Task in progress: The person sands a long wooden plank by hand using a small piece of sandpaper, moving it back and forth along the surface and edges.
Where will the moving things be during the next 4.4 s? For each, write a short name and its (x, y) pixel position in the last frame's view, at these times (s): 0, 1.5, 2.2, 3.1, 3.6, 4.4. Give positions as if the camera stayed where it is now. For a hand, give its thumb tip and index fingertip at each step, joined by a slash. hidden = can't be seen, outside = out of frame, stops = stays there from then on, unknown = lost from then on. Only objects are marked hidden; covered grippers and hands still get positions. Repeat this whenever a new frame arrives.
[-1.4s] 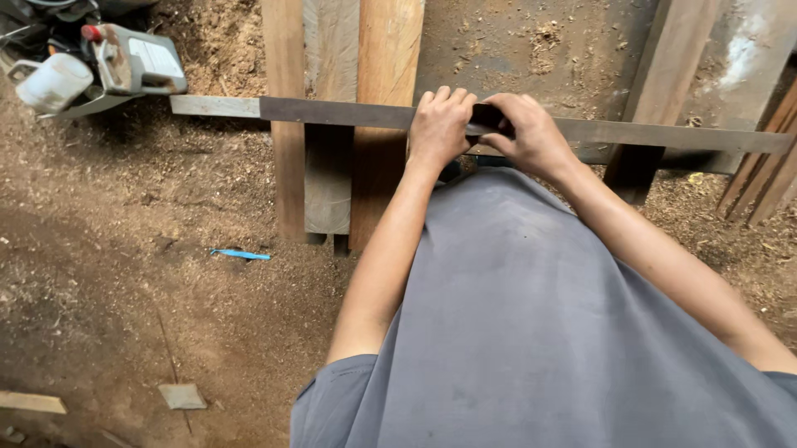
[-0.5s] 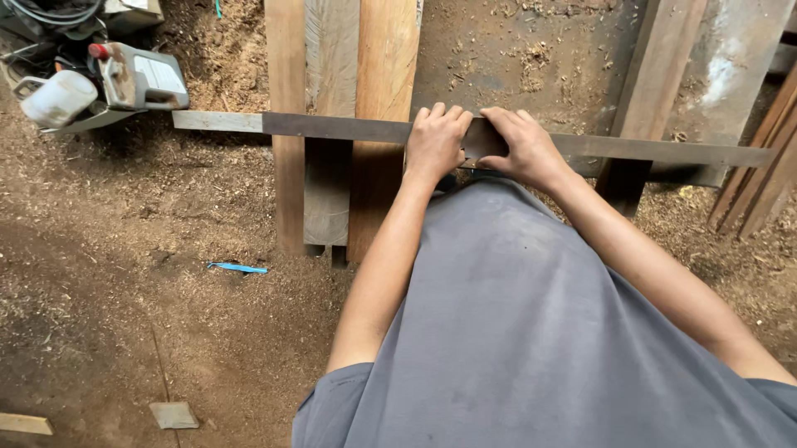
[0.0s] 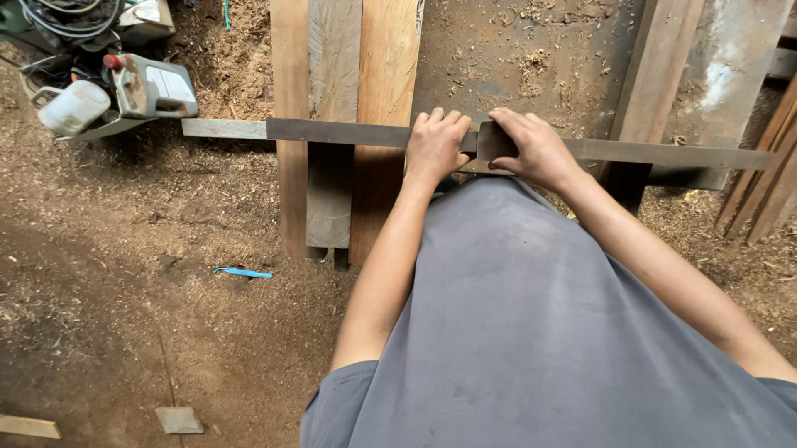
long dark brown wooden plank: (498, 143) (504, 143) (499, 143) (515, 147) (491, 141) (503, 147)
small folded piece of dark sandpaper: (493, 142) (528, 141) (498, 137) (590, 147) (569, 138) (540, 148)
left hand: (464, 156)/(463, 129) (463, 156)/(462, 130) (464, 155)/(466, 132) (480, 159)/(484, 133) (494, 158)/(498, 127) (501, 157)/(498, 133)
right hand: (496, 168)/(496, 115) (519, 166)/(527, 111) (501, 157)/(508, 113) (583, 171)/(593, 129) (565, 160)/(574, 118) (537, 171)/(546, 127)

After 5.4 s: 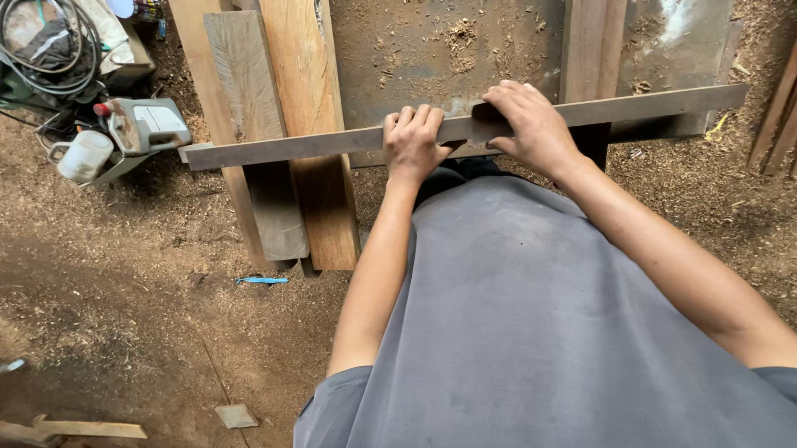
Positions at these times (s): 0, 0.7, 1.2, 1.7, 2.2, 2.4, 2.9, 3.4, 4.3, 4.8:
small folded piece of dark sandpaper: (489, 122) (495, 122) (491, 128) (484, 128) (489, 124) (488, 125) (485, 121) (464, 126) (447, 122) (441, 125)
left hand: (457, 141)/(440, 117) (460, 136)/(438, 119) (455, 138)/(438, 117) (452, 138)/(437, 116) (455, 145)/(442, 115) (442, 159)/(426, 115) (420, 151)/(412, 127) (415, 146)/(411, 126) stops
right hand: (491, 145)/(489, 96) (496, 142)/(496, 100) (494, 145)/(493, 102) (486, 146)/(484, 99) (487, 143)/(488, 96) (485, 153)/(485, 101) (480, 150)/(481, 106) (460, 146)/(459, 107) (447, 134)/(440, 109) (446, 128)/(437, 111)

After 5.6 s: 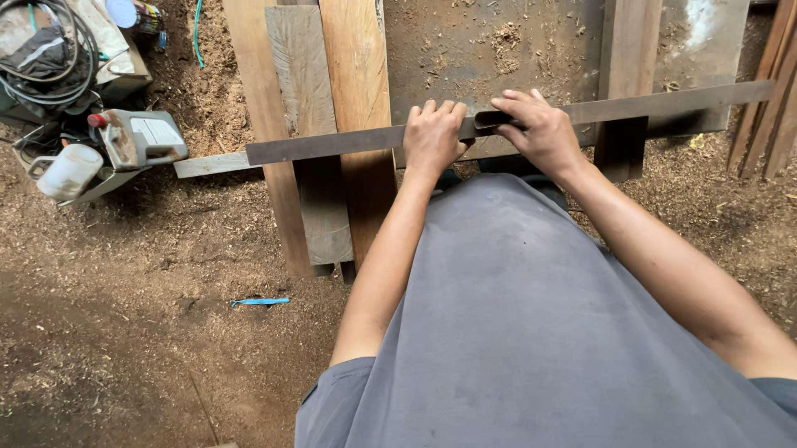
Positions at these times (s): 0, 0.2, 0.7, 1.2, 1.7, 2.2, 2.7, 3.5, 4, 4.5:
small folded piece of dark sandpaper: (493, 121) (506, 119) (504, 117) (510, 115) (526, 113) (516, 121) (529, 113) (511, 127) (542, 114) (555, 113)
left hand: (460, 137)/(457, 117) (458, 138)/(458, 119) (456, 140)/(453, 119) (458, 140)/(455, 117) (457, 139)/(454, 116) (458, 140)/(455, 118) (456, 139)/(455, 117) (456, 137)/(454, 117) (457, 136)/(454, 115) (488, 130)/(462, 118)
right hand: (496, 127)/(493, 100) (511, 128)/(510, 103) (513, 118)/(513, 108) (519, 121)/(520, 110) (529, 121)/(531, 102) (518, 131)/(526, 109) (530, 114)/(538, 108) (520, 133)/(520, 116) (551, 116)/(556, 105) (557, 123)/(564, 98)

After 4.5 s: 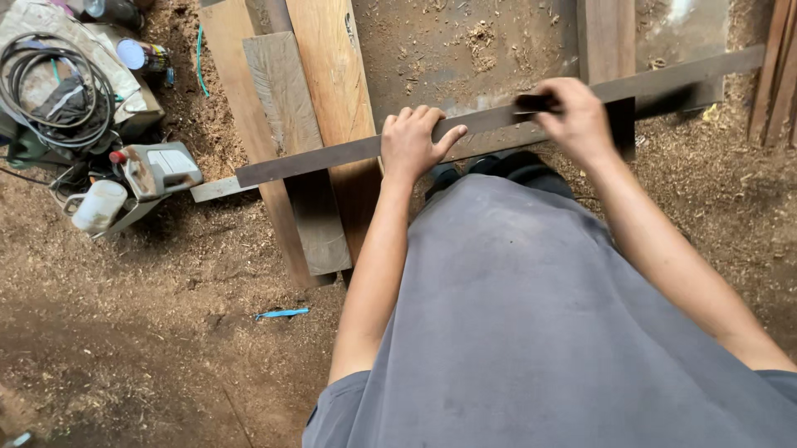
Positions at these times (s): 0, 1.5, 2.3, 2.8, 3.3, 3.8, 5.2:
long dark brown wooden plank: (481, 121) (494, 104) (474, 118) (450, 138) (443, 135) (440, 132) (430, 137)
small folded piece of dark sandpaper: (533, 103) (539, 82) (498, 115) (499, 128) (492, 120) (507, 113) (502, 116)
left hand: (465, 129)/(439, 119) (489, 141)/(470, 77) (485, 154)/(487, 83) (457, 154)/(467, 101) (455, 153)/(461, 101) (461, 152)/(461, 99) (474, 149)/(463, 95)
right hand: (537, 114)/(541, 87) (545, 97)/(544, 88) (515, 129)/(509, 117) (519, 137)/(512, 127) (506, 132)/(499, 121) (520, 124)/(515, 113) (511, 129)/(502, 123)

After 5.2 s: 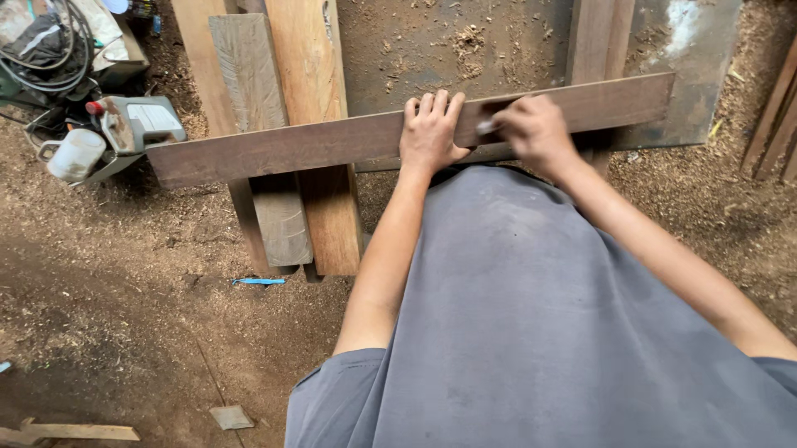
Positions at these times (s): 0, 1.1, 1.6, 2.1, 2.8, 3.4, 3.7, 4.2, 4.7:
long dark brown wooden plank: (420, 132) (422, 129) (423, 131) (422, 133) (381, 147) (379, 142) (362, 149) (337, 155) (373, 147)
small folded piece of dark sandpaper: (493, 118) (504, 102) (481, 132) (525, 93) (521, 120) (517, 126) (529, 123) (506, 142) (522, 120)
left hand: (464, 148)/(456, 93) (463, 150)/(457, 95) (467, 150)/(459, 95) (463, 152)/(457, 96) (415, 170)/(408, 117) (471, 154)/(491, 100) (446, 159)/(465, 109) (439, 165)/(453, 116) (453, 154)/(467, 100)
right hand: (501, 133)/(492, 125) (514, 119)/(505, 109) (505, 146)/(490, 138) (530, 114)/(520, 105) (527, 139)/(521, 129) (525, 147)/(520, 133) (537, 140)/(529, 129) (517, 157)/(511, 145) (527, 140)/(522, 129)

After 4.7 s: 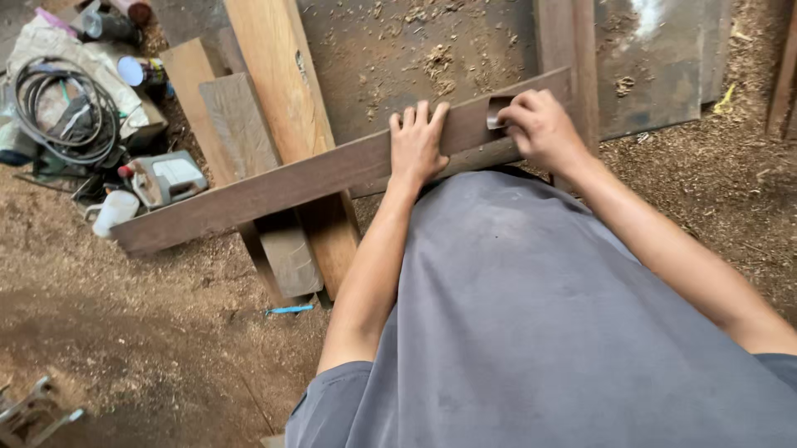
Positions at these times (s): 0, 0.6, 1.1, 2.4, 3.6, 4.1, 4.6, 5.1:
long dark brown wooden plank: (361, 161) (360, 159) (347, 162) (412, 148) (420, 138) (412, 139) (416, 138) (424, 142)
small folded piece of dark sandpaper: (499, 112) (547, 93) (483, 131) (501, 133) (481, 99) (486, 95) (483, 106) (473, 112)
left hand: (440, 155)/(443, 102) (450, 166)/(451, 106) (408, 174)/(396, 115) (430, 167)/(441, 111) (429, 146)/(426, 128) (426, 145)/(425, 128) (427, 146)/(427, 130) (460, 154)/(451, 118)
right hand: (508, 131)/(500, 121) (541, 114)/(529, 112) (494, 144)/(487, 137) (495, 159)/(491, 113) (486, 126)/(472, 78) (472, 118)/(483, 81) (467, 124)/(480, 79) (467, 128)/(466, 89)

